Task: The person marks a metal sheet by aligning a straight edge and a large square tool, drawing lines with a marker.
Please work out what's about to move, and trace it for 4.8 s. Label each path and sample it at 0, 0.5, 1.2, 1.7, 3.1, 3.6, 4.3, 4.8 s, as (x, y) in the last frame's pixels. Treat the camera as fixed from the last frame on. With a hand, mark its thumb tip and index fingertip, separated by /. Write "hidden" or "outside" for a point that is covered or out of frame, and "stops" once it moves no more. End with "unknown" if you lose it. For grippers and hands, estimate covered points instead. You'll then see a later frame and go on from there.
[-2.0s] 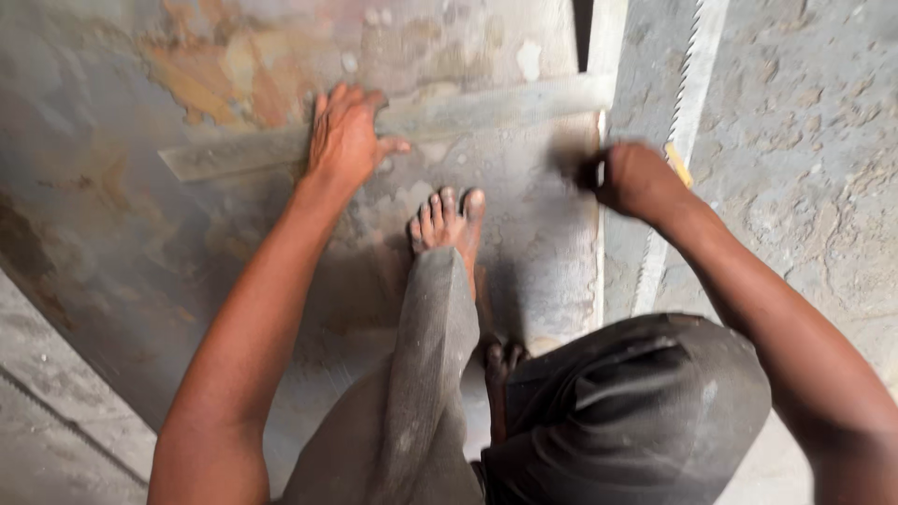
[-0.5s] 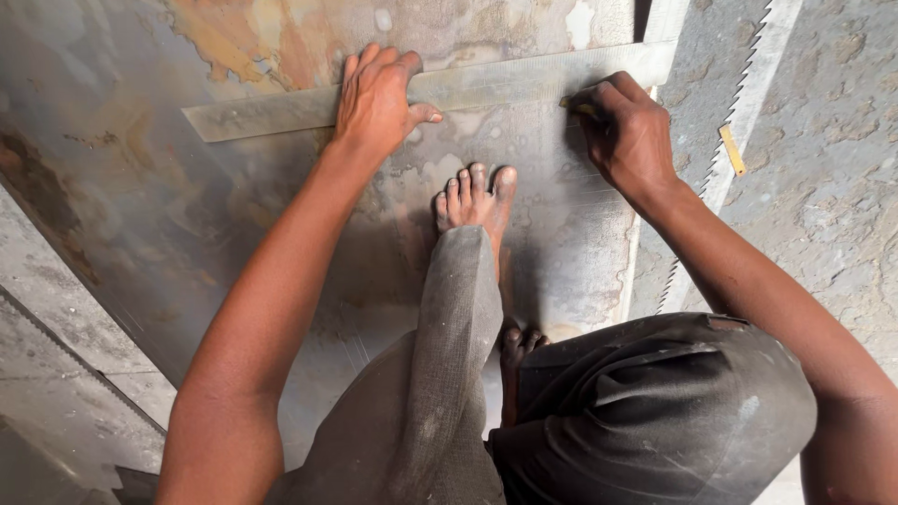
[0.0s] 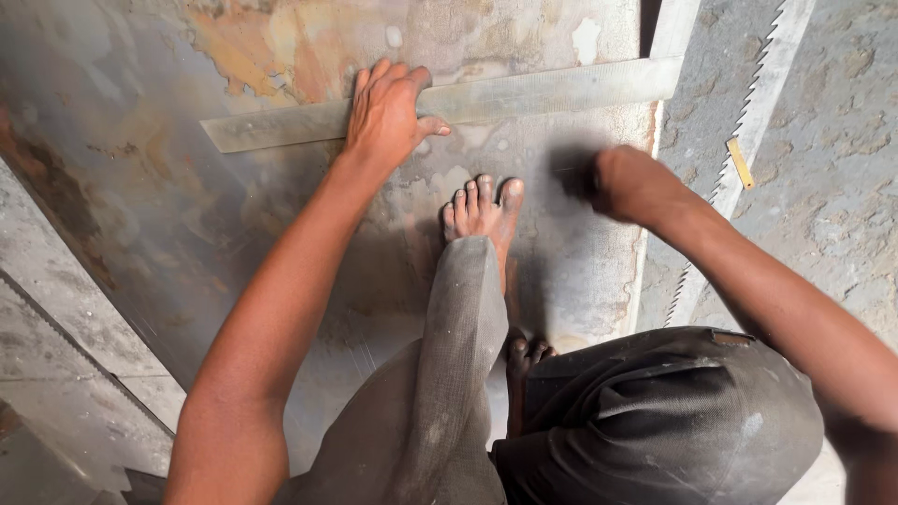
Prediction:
large L-shaped metal square: (519, 94) (519, 91) (510, 93) (516, 154) (519, 180) stops
small yellow marking blade: (574, 117) (561, 113) (665, 175) (747, 223) (645, 219) (634, 208) (606, 213) (600, 205)
left hand: (445, 126)/(424, 75) (446, 131)/(425, 84) (443, 116)/(416, 68) (454, 201)/(422, 160) (463, 208)/(440, 163) stops
right hand: (586, 196)/(588, 184) (571, 127)/(571, 112) outside (769, 229)/(758, 223) (641, 224)/(643, 209) (629, 215)/(631, 201) (605, 228)/(601, 218) (599, 211)/(597, 198)

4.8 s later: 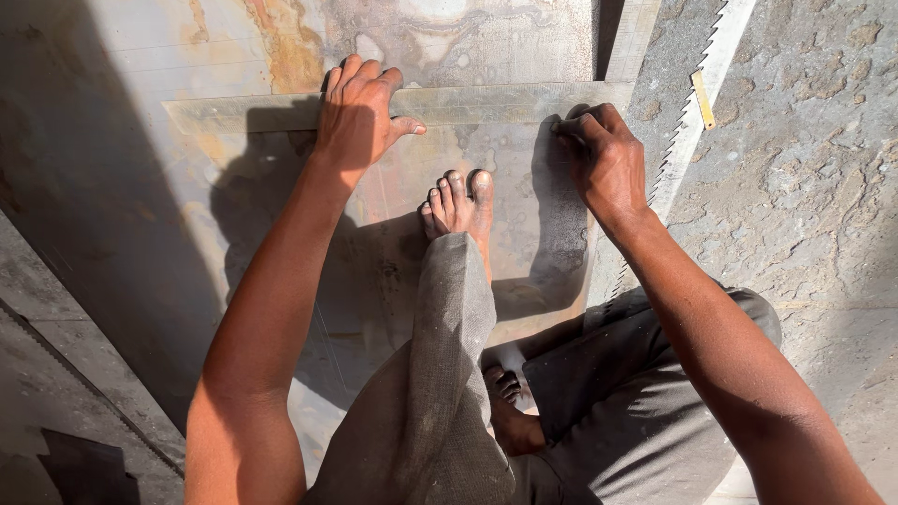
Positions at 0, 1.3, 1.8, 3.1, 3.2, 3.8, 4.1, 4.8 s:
large L-shaped metal square: (480, 104) (480, 108) (480, 107) (450, 159) (451, 158) (447, 161) (451, 154) (447, 161)
small yellow marking blade: (565, 130) hidden (531, 141) (634, 183) (643, 154) hidden hidden hidden
left hand: (424, 133)/(397, 79) (423, 137)/(398, 86) (423, 135)/(399, 85) (401, 154)/(362, 147) (401, 152)/(363, 146) (402, 152)/(351, 146) (404, 148)/(350, 139) (397, 151)/(351, 160)
right hand: (564, 137)/(563, 122) (539, 211)/(553, 189) (527, 143)/(528, 126) (647, 195)/(644, 178) (650, 173)/(654, 154) (619, 40)/outside (603, 176)/(603, 134) (613, 192)/(616, 148)

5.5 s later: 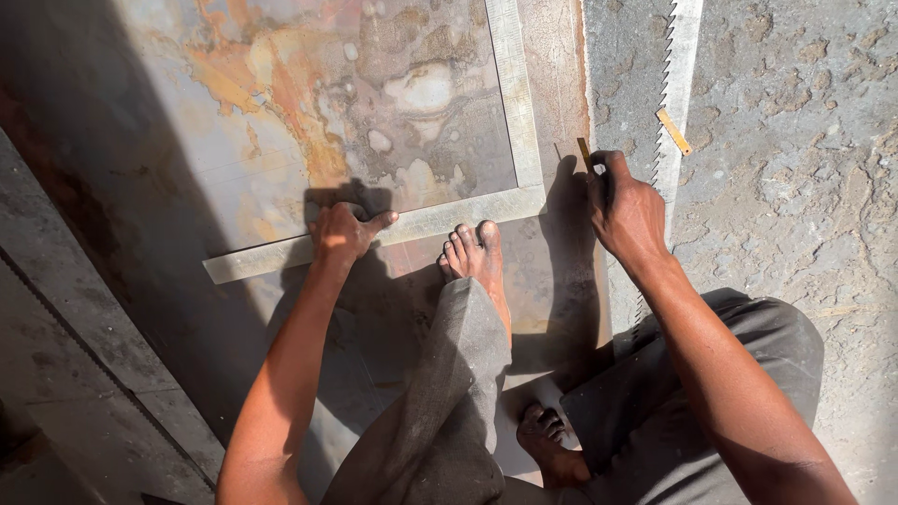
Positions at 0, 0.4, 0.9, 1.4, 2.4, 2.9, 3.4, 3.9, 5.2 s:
large L-shaped metal square: (438, 220) (436, 223) (437, 221) (436, 226) (419, 222) (417, 224) (407, 224) stops
small yellow marking blade: (586, 157) (574, 130) (558, 95) (559, 214) hidden hidden (564, 167) (570, 231) (531, 224)
left hand: (398, 220)/(364, 222) (399, 219)/(359, 222) (398, 219)/(359, 218) (397, 223)/(358, 224) (383, 223)/(347, 242) (381, 223)/(341, 231) (370, 226)/(325, 235) (371, 226)/(335, 226) (369, 227)/(335, 225)
right hand: (592, 176)/(597, 159) (545, 88)/(540, 54) (568, 116)/(552, 81) (565, 226)/(559, 189) (524, 135)/(519, 100) (526, 135)/(525, 103) (566, 197)/(567, 156) (574, 246)/(579, 227) (541, 239)/(537, 202)

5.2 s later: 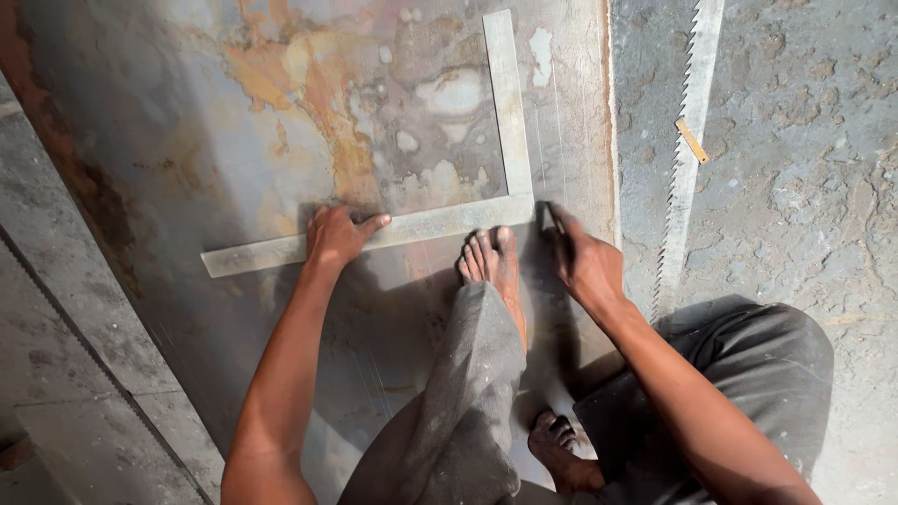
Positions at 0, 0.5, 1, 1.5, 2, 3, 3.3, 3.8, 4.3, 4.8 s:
large L-shaped metal square: (428, 224) (423, 168) (436, 145) (438, 137) (440, 135) (429, 132) (437, 133) (438, 123) stops
small yellow marking blade: (554, 222) (630, 195) (633, 148) (621, 34) (659, 39) (653, 52) (650, 70) (678, 110) hidden hidden
left hand: (390, 222)/(355, 220) (389, 152)/(361, 148) (408, 117)/(380, 106) (413, 105)/(385, 87) (411, 99)/(380, 82) (403, 95)/(370, 74) (410, 98)/(379, 77) (416, 86)/(389, 64) stops
right hand: (564, 237)/(562, 200) (635, 202)/(637, 195) (634, 158)/(630, 153) (631, 41)/(627, 48) (663, 49)/(651, 41) (656, 60)/(645, 54) (650, 79)/(640, 84) (671, 123)/(664, 121) (659, 65)/(650, 66) (672, 101)/(666, 93)

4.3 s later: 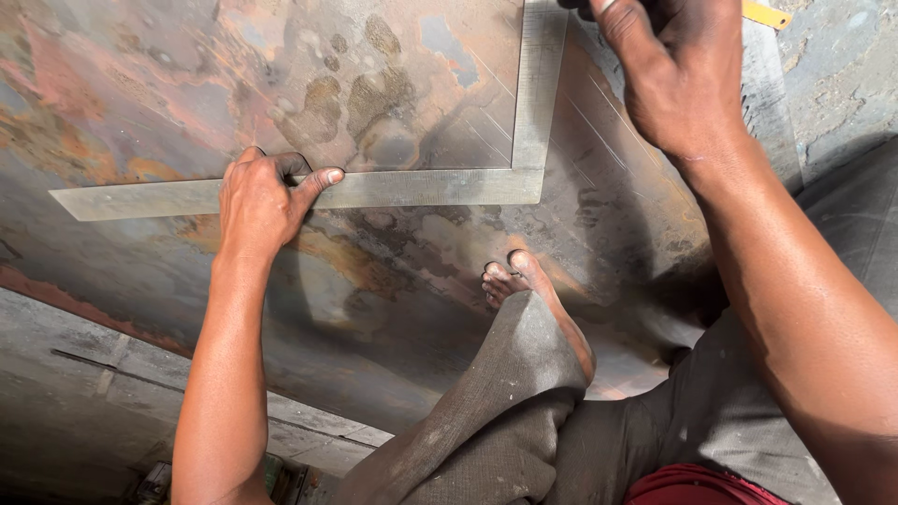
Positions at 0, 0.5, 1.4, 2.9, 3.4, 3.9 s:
large L-shaped metal square: (393, 188) (389, 189) (386, 188) (365, 188) (374, 188) (375, 187)
small yellow marking blade: hidden hidden (578, 59) (608, 16) hidden hidden
left hand: (341, 179)/(301, 173) (341, 179)/(299, 171) (342, 177)/(302, 169) (318, 180)/(284, 175) (325, 181)/(285, 173) (328, 178)/(281, 176)
right hand: (611, 9)/(599, 7) (665, 32)/(650, 17) (580, 84)/(582, 22) (604, 67)/(610, 45) outside unknown

